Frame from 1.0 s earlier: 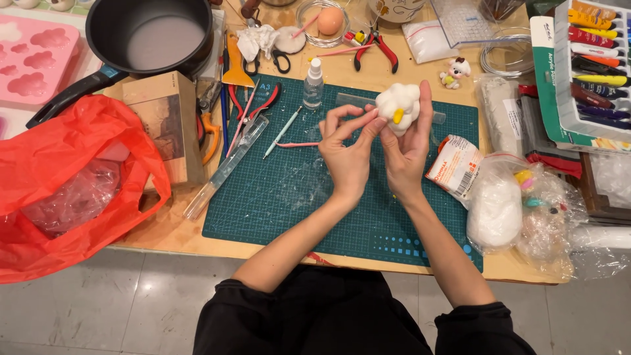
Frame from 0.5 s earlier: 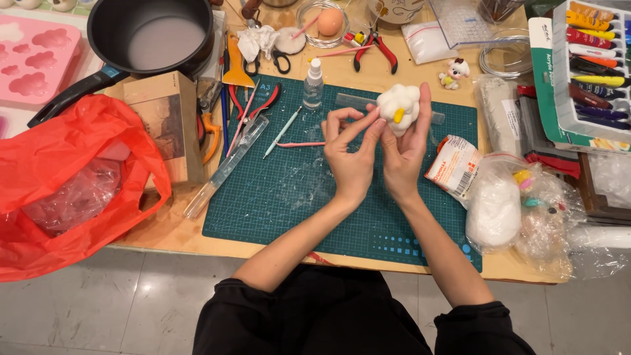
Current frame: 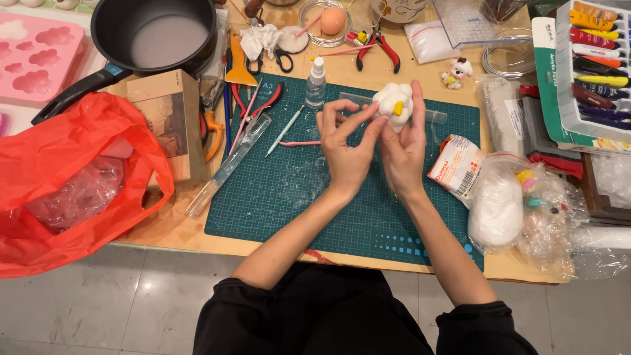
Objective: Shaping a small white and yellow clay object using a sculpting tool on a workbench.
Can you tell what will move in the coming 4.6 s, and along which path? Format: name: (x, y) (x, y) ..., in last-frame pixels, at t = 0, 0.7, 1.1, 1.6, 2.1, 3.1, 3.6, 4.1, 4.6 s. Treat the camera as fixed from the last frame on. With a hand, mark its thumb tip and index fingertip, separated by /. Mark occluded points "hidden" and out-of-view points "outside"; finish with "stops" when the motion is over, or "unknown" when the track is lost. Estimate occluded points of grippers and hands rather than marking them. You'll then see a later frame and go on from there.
white clay figure with yellow piece: (393, 105) (383, 107) (381, 107) (373, 115) (373, 117) (373, 117) (372, 117) (372, 118) (375, 122)
left hand: (383, 121)/(376, 105) (379, 122)/(375, 95) (374, 117)/(370, 103) (372, 120)/(368, 108) (366, 114)/(364, 106) (362, 117)/(359, 108) (368, 126)/(358, 114) (360, 126)/(356, 116) (353, 116)/(353, 111)
right hand: (383, 124)/(415, 83) (378, 127)/(397, 81) (374, 129)/(399, 81) (376, 131)/(377, 90) (380, 129)/(376, 91) (383, 125)/(372, 97) (374, 137)/(376, 96) (373, 137)/(375, 96) (384, 127)/(369, 105)

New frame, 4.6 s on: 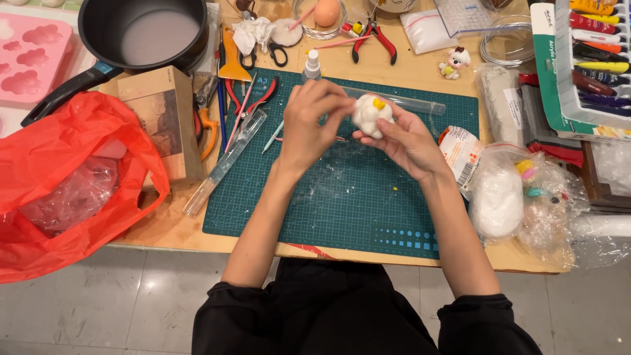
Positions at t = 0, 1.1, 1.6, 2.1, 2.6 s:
left hand: (350, 109)/(349, 104) (355, 104)/(350, 82) (342, 99)/(345, 87) (350, 104)/(345, 84) (340, 99)/(344, 86)
right hand: (382, 120)/(366, 97) (371, 125)/(381, 80) (361, 132)/(377, 81) (359, 135)/(383, 84) (363, 132)/(382, 81)

